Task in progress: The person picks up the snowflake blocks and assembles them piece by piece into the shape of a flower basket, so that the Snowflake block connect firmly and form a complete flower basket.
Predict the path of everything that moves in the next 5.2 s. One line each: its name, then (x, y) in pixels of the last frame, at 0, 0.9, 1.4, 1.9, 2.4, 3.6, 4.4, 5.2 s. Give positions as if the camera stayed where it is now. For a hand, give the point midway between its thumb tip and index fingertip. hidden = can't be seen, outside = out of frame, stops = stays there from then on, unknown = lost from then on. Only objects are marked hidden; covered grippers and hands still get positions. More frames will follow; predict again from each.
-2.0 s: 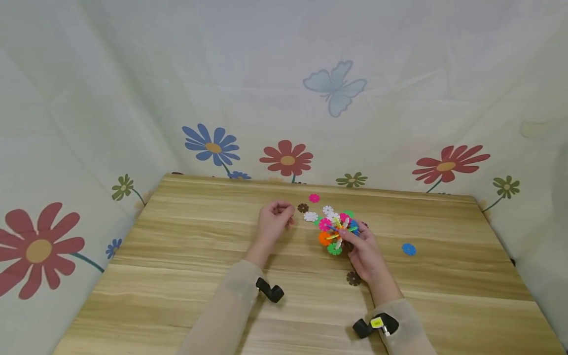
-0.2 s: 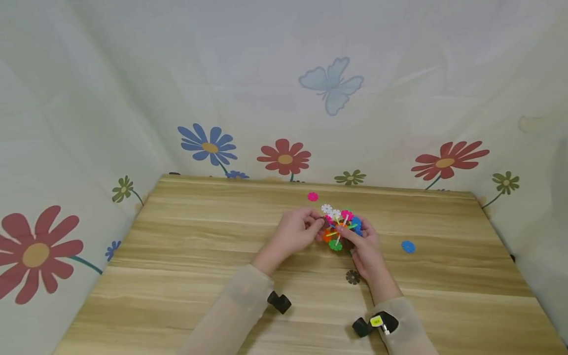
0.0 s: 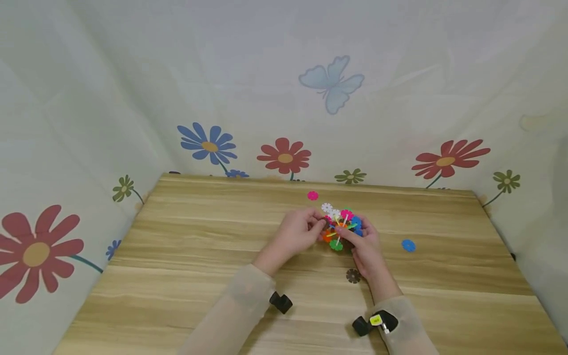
multicolored snowflake block basket: (343, 230) (341, 228) (346, 224) (345, 224) (347, 224) (347, 224) (353, 222) (356, 219)
brown snowflake block: (324, 223) (328, 215) (340, 211) (340, 211) (341, 210) (334, 215) (345, 208) (354, 205)
white snowflake block: (305, 222) (305, 222) (305, 222) (302, 227) (313, 217) (326, 225) (337, 219) (343, 211)
white snowflake block: (315, 218) (315, 218) (315, 218) (315, 218) (315, 218) (315, 218) (315, 218) (315, 233)
left hand: (320, 223) (320, 215) (299, 219) (299, 226) (306, 216) (320, 225) (312, 213) (311, 232)
right hand: (335, 221) (333, 221) (339, 218) (337, 220) (337, 219) (334, 219) (342, 215) (349, 212)

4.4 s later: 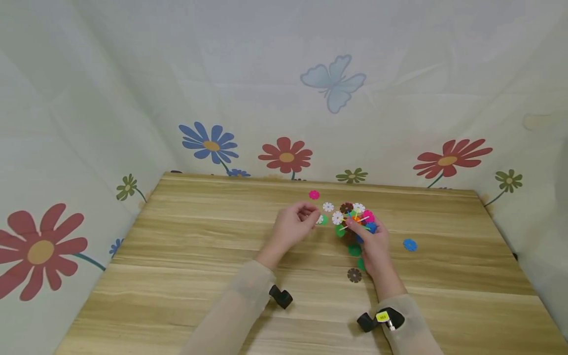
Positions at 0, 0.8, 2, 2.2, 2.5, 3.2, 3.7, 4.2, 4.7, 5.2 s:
multicolored snowflake block basket: (354, 221) (357, 218) (353, 219) (352, 219) (351, 221) (343, 225) (359, 220) (372, 219) (366, 221) (353, 223)
brown snowflake block: (346, 207) (355, 204) (353, 205) (350, 208) (349, 209) (349, 211) (374, 211) (390, 214) (382, 217) (369, 220)
white snowflake block: (337, 218) (344, 210) (340, 208) (337, 212) (336, 213) (336, 210) (364, 205) (380, 204) (374, 207) (361, 209)
white snowflake block: (319, 219) (317, 233) (331, 222) (332, 223) (333, 224) (327, 217) (351, 208) (367, 203) (360, 205) (347, 207)
light green snowflake block: hidden (338, 247) (338, 247) (338, 247) (338, 247) (338, 247) (338, 247) (338, 247) (333, 250) (322, 218)
left hand: (313, 212) (312, 231) (325, 222) (325, 223) (325, 223) (321, 215) (325, 221) (333, 241) (326, 248) (315, 216)
right hand: (344, 214) (350, 211) (342, 215) (341, 216) (341, 217) (341, 217) (354, 213) (365, 211) (359, 214) (346, 217)

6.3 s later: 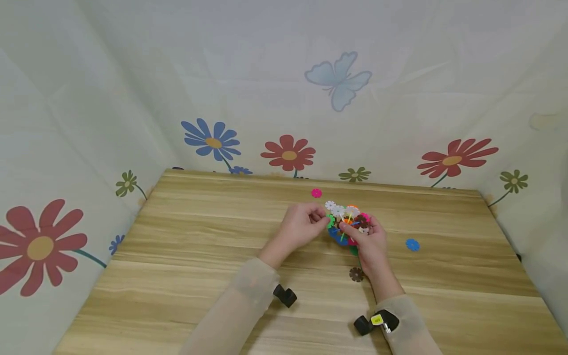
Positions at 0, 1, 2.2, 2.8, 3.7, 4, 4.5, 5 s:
multicolored snowflake block basket: (349, 226) (357, 221) (360, 219) (352, 222) (349, 225) (352, 223) (383, 215) (381, 215)
brown snowflake block: (360, 223) (372, 217) (379, 217) (367, 224) hidden hidden hidden hidden
white snowflake block: (352, 212) (364, 206) (373, 205) (363, 211) (361, 217) (365, 212) (401, 208) (398, 208)
white snowflake block: (339, 212) (351, 205) (360, 200) (350, 206) (347, 211) (351, 208) (390, 199) (388, 199)
light green snowflake block: (331, 221) (342, 212) (351, 204) (338, 209) (335, 216) (338, 212) (378, 198) (375, 198)
pink snowflake block: (317, 193) (317, 194) (312, 212) (329, 221) (333, 229) (336, 226) (368, 206) (366, 206)
left hand: (323, 219) (308, 193) (305, 212) (320, 219) (325, 225) (329, 222) (345, 251) (348, 269)
right hand: (340, 219) (351, 214) (356, 210) (344, 216) (341, 219) (346, 216) (379, 208) (373, 210)

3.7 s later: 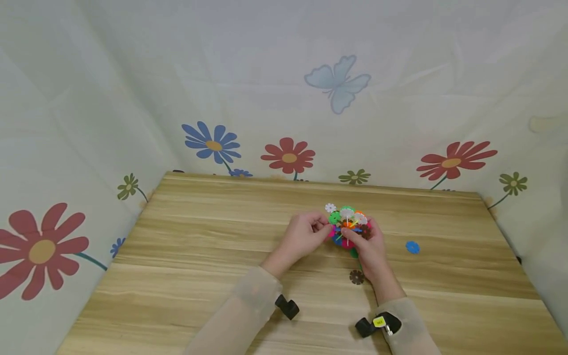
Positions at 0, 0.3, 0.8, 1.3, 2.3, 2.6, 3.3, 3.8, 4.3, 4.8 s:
multicolored snowflake block basket: (349, 227) (352, 225) (383, 217) (381, 217) (355, 217) (354, 217) (354, 216) (353, 217) (349, 217) (344, 225)
white snowflake block: (360, 219) (364, 215) (400, 210) (398, 210) (372, 215) (371, 217) (370, 217) (370, 221) (367, 217) hidden
white snowflake block: (347, 213) (351, 211) (389, 201) (387, 201) (363, 205) (362, 207) (361, 208) (358, 212) hidden hidden
light green snowflake block: (335, 218) (338, 215) (377, 200) (375, 200) (351, 203) (349, 205) (348, 204) (346, 208) (343, 204) (349, 209)
pink snowflake block: (333, 232) (336, 229) (368, 208) (366, 208) (339, 210) (338, 211) (337, 209) (336, 214) (333, 211) (337, 209)
brown snowflake block: (357, 277) (357, 277) (357, 277) (355, 275) (334, 222) (336, 223) (337, 221) (337, 225) (334, 222) (330, 219)
left hand: (325, 227) (329, 224) (344, 253) (348, 272) (325, 222) (326, 223) (327, 225) (328, 226) (326, 223) (323, 216)
right hand: (341, 221) (345, 218) (378, 210) (373, 212) (347, 214) (346, 213) (345, 213) (344, 214) stops

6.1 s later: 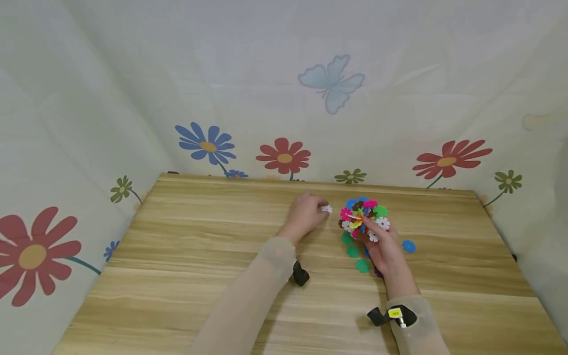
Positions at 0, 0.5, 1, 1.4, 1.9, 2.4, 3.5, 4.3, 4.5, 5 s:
multicolored snowflake block basket: (364, 220) (361, 221) (351, 220) (351, 220) (351, 219) (352, 221) (386, 216) (376, 217) (374, 217) (363, 217)
light green snowflake block: (381, 212) (376, 213) (365, 217) (364, 217) (364, 217) (365, 219) (404, 216) (394, 216) (391, 216) (379, 217)
pink snowflake block: (371, 205) (366, 206) (355, 208) (353, 209) (353, 209) (353, 212) (400, 205) (388, 205) (385, 206) (373, 206)
brown snowflake block: (359, 206) (355, 207) (343, 209) (341, 210) (341, 210) (341, 213) (388, 200) (376, 201) (373, 201) (360, 201)
white snowflake block: (327, 209) (324, 217) (328, 217) (331, 220) (333, 220) (335, 223) (373, 205) (362, 207) (359, 206) (347, 207)
green snowflake block: (347, 238) (347, 238) (347, 238) (347, 238) (347, 238) (347, 238) (347, 238) (342, 239) (338, 232) (341, 218)
left hand: (322, 207) (318, 214) (318, 217) (321, 221) (323, 221) (324, 224) (336, 231) (333, 238) (331, 229) (332, 218)
right hand: (357, 212) (354, 213) (344, 214) (343, 216) (343, 216) (342, 218) (379, 209) (366, 211) (364, 211) (355, 211)

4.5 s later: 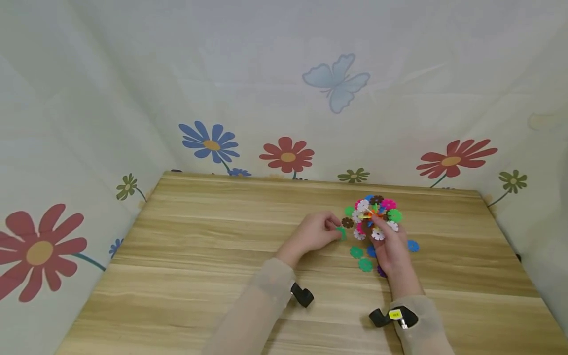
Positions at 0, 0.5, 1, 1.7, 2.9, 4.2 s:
multicolored snowflake block basket: (377, 216) (366, 216) (365, 217) (363, 216) (345, 223) (301, 222)
light green snowflake block: (395, 216) (382, 216) (380, 218) (378, 218) (358, 214) (313, 209)
pink snowflake block: (389, 205) (377, 205) (375, 206) (373, 207) (348, 206) (303, 205)
brown snowflake block: (376, 200) (364, 200) (362, 202) (360, 201) (335, 207) (292, 207)
white snowflake block: (363, 205) (350, 206) (348, 207) (346, 207) (327, 216) hidden
green snowflake block: (342, 232) (345, 217) (346, 218) (346, 217) (329, 229) (287, 225)
left hand: (334, 228) (335, 217) (337, 219) (336, 216) (322, 213) (281, 212)
right hand: (367, 211) (358, 210) (357, 210) (354, 211) (342, 216) (309, 229)

